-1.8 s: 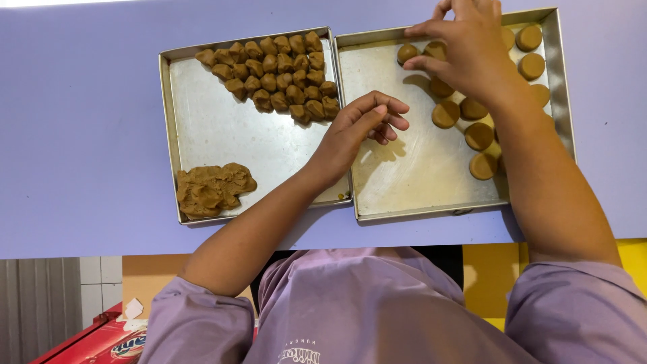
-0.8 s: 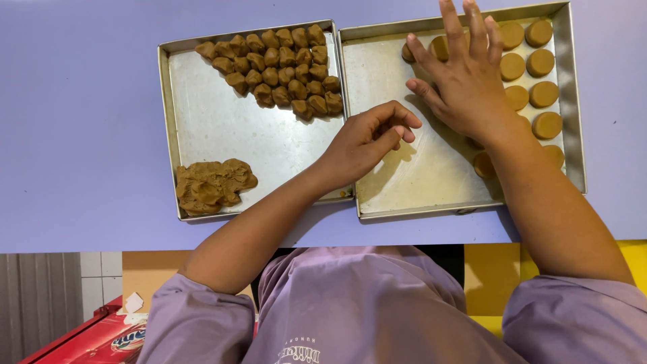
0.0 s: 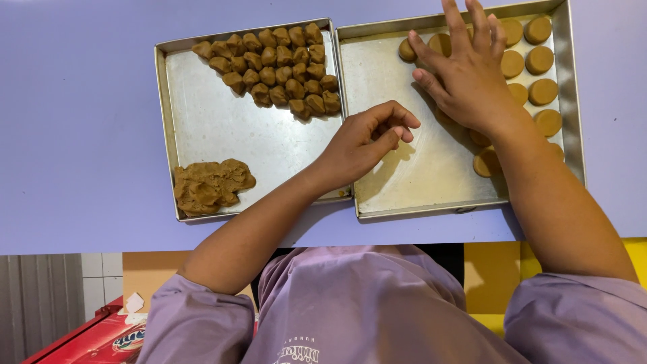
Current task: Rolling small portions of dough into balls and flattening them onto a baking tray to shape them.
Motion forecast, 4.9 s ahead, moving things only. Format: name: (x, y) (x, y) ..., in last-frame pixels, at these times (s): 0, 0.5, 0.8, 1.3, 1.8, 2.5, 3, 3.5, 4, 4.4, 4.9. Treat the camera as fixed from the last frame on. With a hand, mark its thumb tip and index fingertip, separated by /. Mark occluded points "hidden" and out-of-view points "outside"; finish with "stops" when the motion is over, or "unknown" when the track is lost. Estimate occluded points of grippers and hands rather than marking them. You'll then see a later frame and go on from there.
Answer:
right hand: (415, 71)/(408, 37) (408, 70)/(400, 28) (405, 74)/(397, 37) (407, 80)/(402, 42) (408, 83)/(414, 39) (413, 72)/(414, 34) (407, 75)/(404, 31) (404, 77)/(398, 37) (402, 82)/(395, 40) (404, 87)/(406, 42) (407, 82)/(416, 39)

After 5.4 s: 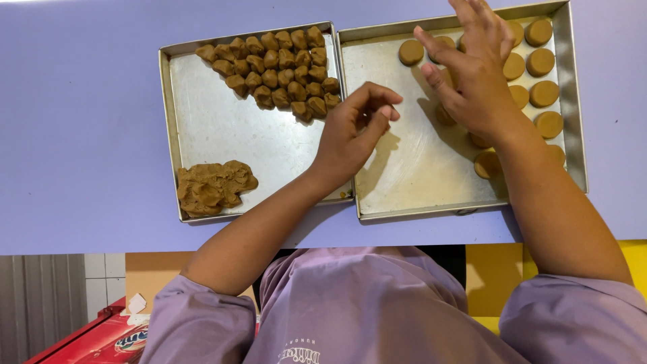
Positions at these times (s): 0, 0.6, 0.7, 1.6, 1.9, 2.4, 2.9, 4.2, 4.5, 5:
left hand: (390, 108)/(398, 105) (394, 106)/(394, 92) (389, 103)/(393, 94) (226, 125)/(221, 105) (292, 133)/(296, 101) (298, 126)/(302, 107) (301, 128)/(301, 123) (296, 126)/(300, 105) (295, 127)/(299, 107) (291, 123)/(296, 110)
right hand: (423, 64)/(413, 37) (410, 100)/(390, 96) (412, 98)/(392, 97) (421, 79)/(401, 74) (434, 71)/(411, 65) (441, 70)/(416, 64) (441, 68)/(418, 63) (441, 68)/(419, 62) (438, 69)/(418, 61) (436, 72)/(413, 66)

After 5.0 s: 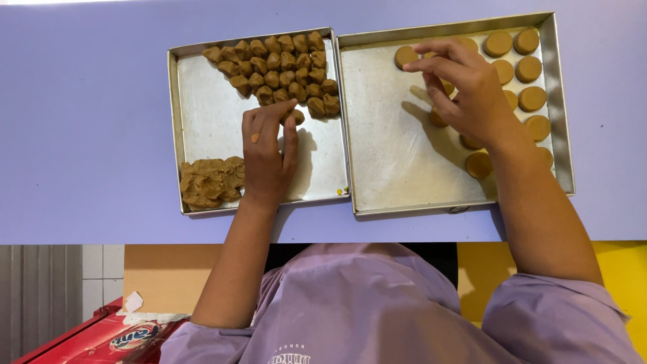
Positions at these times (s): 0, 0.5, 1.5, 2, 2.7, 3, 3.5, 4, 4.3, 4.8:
small brown dough lump: (294, 117) (300, 121) (368, 117) (375, 108) (372, 103) (375, 97) (391, 94) (382, 95) stops
left hand: (291, 119)/(295, 107) (301, 122)/(301, 103) (374, 134)/(358, 87) (372, 104)/(368, 67) (365, 101)/(365, 73) (371, 106)/(365, 69) (388, 96)/(386, 64) (380, 101)/(375, 67) (382, 108)/(377, 72) (382, 106)/(377, 71)
right hand: (429, 75)/(407, 68) (428, 75)/(406, 67) (373, 136)/(367, 92) (364, 120)/(364, 90) (362, 111)/(358, 96) (361, 108)/(371, 82) (386, 100)/(384, 83) (374, 107)/(374, 82) (368, 110)/(370, 88) (373, 107)/(370, 90)

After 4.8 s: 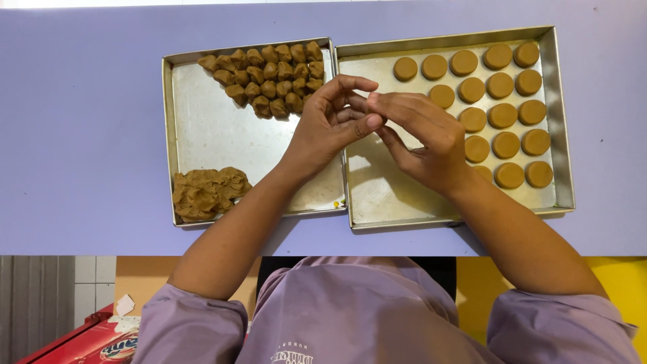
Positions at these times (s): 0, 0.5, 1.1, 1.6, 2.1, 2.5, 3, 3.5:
left hand: (380, 122)/(375, 86) (385, 122)/(382, 99) (375, 114)/(372, 89) (377, 114)/(375, 87) (378, 115)/(376, 87) (380, 122)/(381, 88) (378, 117)/(374, 85) (382, 120)/(379, 93)
right hand: (370, 123)/(367, 107) (379, 120)/(373, 113) (368, 129)/(375, 97) (372, 123)/(368, 100) (371, 121)/(366, 101) (374, 120)/(374, 98) (385, 125)/(373, 104) (387, 109)/(380, 103)

